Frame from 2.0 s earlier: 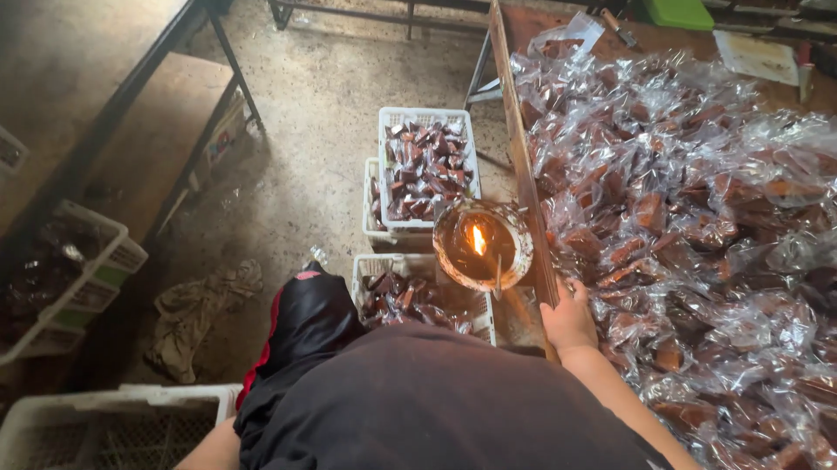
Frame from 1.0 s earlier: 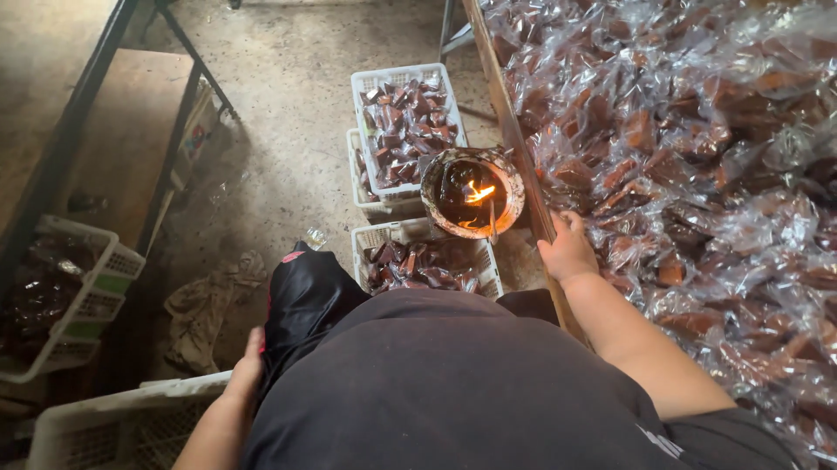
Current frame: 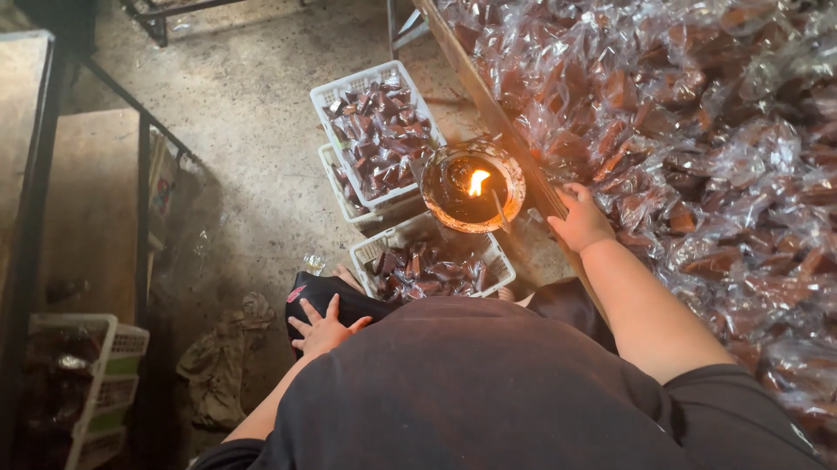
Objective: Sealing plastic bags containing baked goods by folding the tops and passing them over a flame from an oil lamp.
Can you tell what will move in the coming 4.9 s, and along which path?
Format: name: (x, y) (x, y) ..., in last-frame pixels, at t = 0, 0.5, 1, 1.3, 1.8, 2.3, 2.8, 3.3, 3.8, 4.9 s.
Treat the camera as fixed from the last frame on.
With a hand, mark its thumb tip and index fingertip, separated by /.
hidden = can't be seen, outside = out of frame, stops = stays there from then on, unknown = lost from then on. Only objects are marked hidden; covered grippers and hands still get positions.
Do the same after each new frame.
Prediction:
brown cake slice in clear bag: hidden hidden (569, 172) (480, 216) (482, 238) (471, 235) (470, 230) (485, 234) (473, 239) (487, 242)
left hand: (369, 317)/(336, 298) (366, 318)/(334, 303) (394, 274)/(378, 253) (485, 230)/(475, 206) (471, 239)/(467, 233) (476, 245)/(459, 224) (464, 240)/(456, 226) (470, 240)/(466, 241) (454, 236)/(448, 231) (492, 250)/(474, 231)
right hand: (549, 219)/(557, 191) (545, 214)/(554, 186) (570, 180)/(589, 155) (494, 229)/(506, 180) (499, 235)/(501, 229) (506, 230)/(501, 232) (500, 229)/(504, 227) (509, 223)/(532, 180) (492, 237)/(498, 242) (505, 226)/(504, 229)

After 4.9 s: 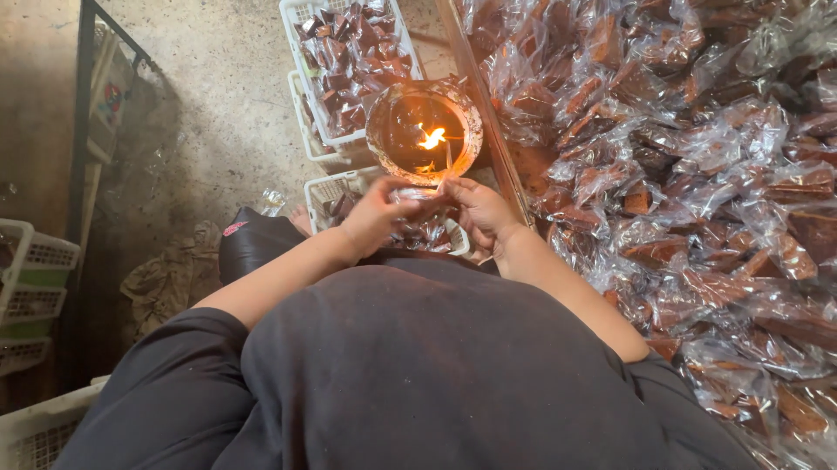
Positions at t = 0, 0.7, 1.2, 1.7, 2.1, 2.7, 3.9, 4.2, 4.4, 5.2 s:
brown cake slice in clear bag: hidden (577, 153) (492, 166) (413, 194) (417, 203) (419, 201) (419, 196) (411, 220) hidden hidden
left hand: (425, 207)/(413, 184) (398, 207)/(382, 192) (404, 196)/(412, 197) (405, 199)/(397, 178) (410, 202)/(405, 188) (403, 192)/(401, 192) (418, 212)/(409, 183) (412, 207)/(403, 199) (392, 200)/(372, 188) (410, 205)/(401, 173)
right hand: (441, 182)/(442, 186) (544, 173)/(548, 169) (513, 157)/(522, 159) (470, 175)/(457, 186) (432, 210)/(436, 192) (435, 210)/(439, 202) (444, 190)/(443, 196) (460, 173)/(462, 175) (526, 169)/(534, 151) (421, 207)/(428, 173)

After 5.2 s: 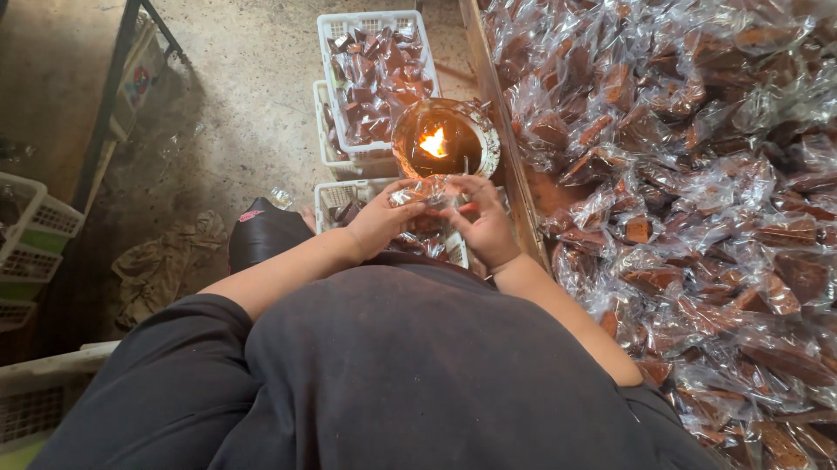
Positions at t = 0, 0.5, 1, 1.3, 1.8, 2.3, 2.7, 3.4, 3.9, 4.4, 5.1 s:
brown cake slice in clear bag: (429, 196) (420, 195) (429, 204) (431, 207) (430, 211) (440, 215) (426, 194) (428, 218) hidden hidden hidden
brown cake slice in clear bag: hidden hidden hidden hidden hidden hidden hidden hidden (597, 190) (439, 214) (415, 206)
left hand: (427, 210)/(421, 180) (419, 202)/(414, 183) (421, 210)/(414, 191) (423, 201)/(417, 200) (415, 201)/(411, 206) (437, 248)/(429, 235) (431, 200)/(439, 210) (431, 213)/(428, 199) (403, 210)/(389, 199) (435, 224)/(440, 206) (424, 207)/(424, 195)
right hand: (439, 212)/(449, 181) (449, 208)/(450, 199) (447, 206)/(449, 203) (448, 213)/(442, 191) (433, 214)/(437, 203) (485, 180)/(477, 189) (487, 180)/(484, 176) (434, 218)/(435, 222) (568, 208)/(585, 189) (461, 210)/(468, 178) (435, 216)/(426, 207)

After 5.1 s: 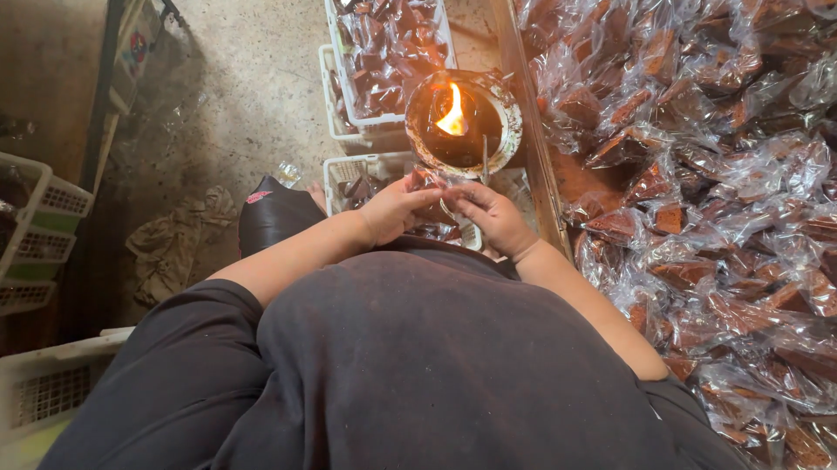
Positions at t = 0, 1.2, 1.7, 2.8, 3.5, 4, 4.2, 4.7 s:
brown cake slice in clear bag: (433, 191) (458, 196) (460, 190) (451, 202) hidden hidden hidden hidden
brown cake slice in clear bag: (650, 181) (650, 181) (650, 181) (650, 181) (642, 152) (466, 186) (457, 191) (458, 194)
left hand: (443, 192)/(442, 177) (444, 190)/(437, 186) (464, 215)/(449, 202) (460, 203)/(449, 182) (418, 184)/(412, 171) (447, 200)/(449, 174) (436, 196)/(438, 181) (447, 210)/(445, 186)
right hand: (454, 201)/(445, 191) (482, 186)/(475, 167) (502, 162)/(498, 171) (458, 207)/(465, 214) (605, 165)/(634, 160) (462, 202)/(494, 146) (473, 185)/(481, 184) (451, 217)/(461, 191)

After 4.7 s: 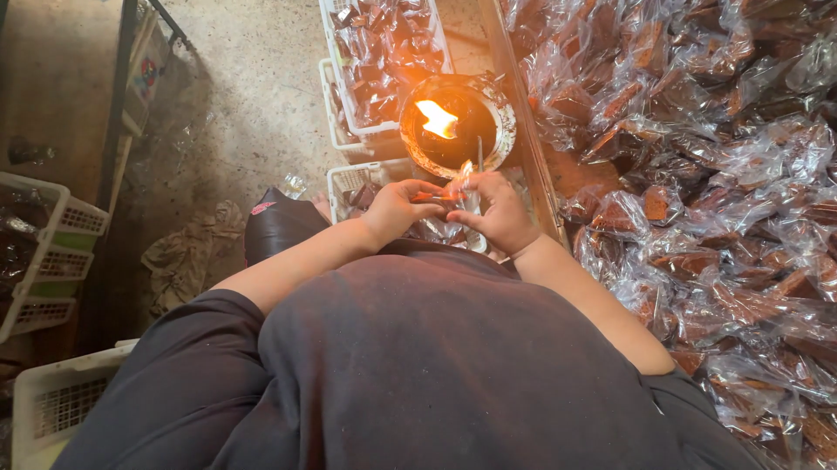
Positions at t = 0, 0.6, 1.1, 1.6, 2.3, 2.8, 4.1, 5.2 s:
brown cake slice in clear bag: (454, 195) (453, 191) (447, 188) (449, 169) (473, 192) (424, 201) hidden hidden
brown cake slice in clear bag: (609, 141) (609, 141) (609, 141) (609, 141) (609, 141) (609, 141) (607, 131) (447, 172)
left hand: (445, 211)/(442, 188) (424, 187)/(423, 185) (434, 179)/(427, 176) (454, 191)/(445, 197) (458, 203)/(461, 192) (430, 185)/(425, 180) (423, 187)/(427, 172) (445, 199)/(434, 171)
right hand: (449, 218)/(458, 192) (484, 172)/(510, 134) (467, 188)/(473, 187) (511, 156)/(509, 157) (489, 169)/(486, 171) (500, 163)/(501, 166) (607, 133)/(624, 130) (463, 188)/(470, 185)

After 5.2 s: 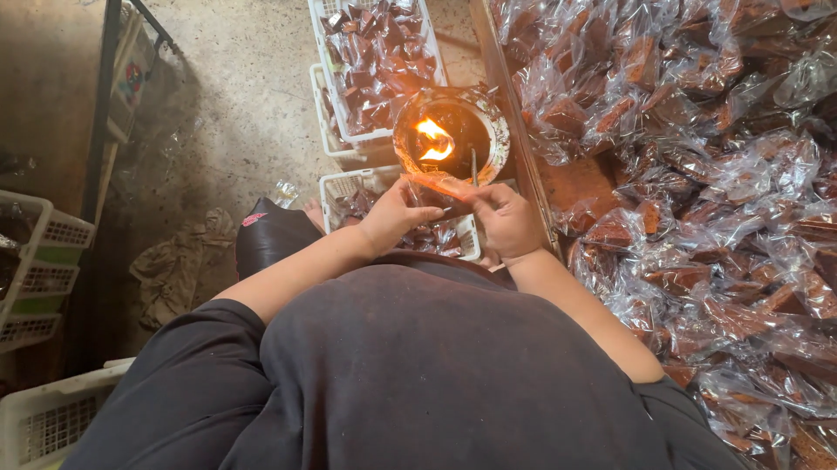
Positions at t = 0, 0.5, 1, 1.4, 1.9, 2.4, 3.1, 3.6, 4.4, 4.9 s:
brown cake slice in clear bag: (445, 188) (441, 195) (423, 205) (433, 210) (428, 210) (440, 196) (413, 203) hidden hidden hidden
brown cake slice in clear bag: hidden hidden hidden hidden hidden hidden hidden hidden (697, 196) (649, 176)
left hand: (442, 214)/(431, 184) (442, 206)/(433, 184) (427, 209)/(419, 202) (432, 206)/(420, 209) (436, 245)/(438, 198) (427, 195)/(440, 211) (413, 211)/(400, 170) (382, 196)/(365, 182) (395, 203)/(394, 196) (396, 206)/(391, 197)
right hand: (461, 203)/(467, 200) (463, 206)/(474, 213) (449, 209)/(443, 185) (458, 199)/(454, 190) (432, 197)/(438, 207) (459, 169)/(459, 173) (413, 202)/(425, 217) (772, 195)/(825, 183) (661, 192)/(704, 185) (621, 185)/(655, 173)

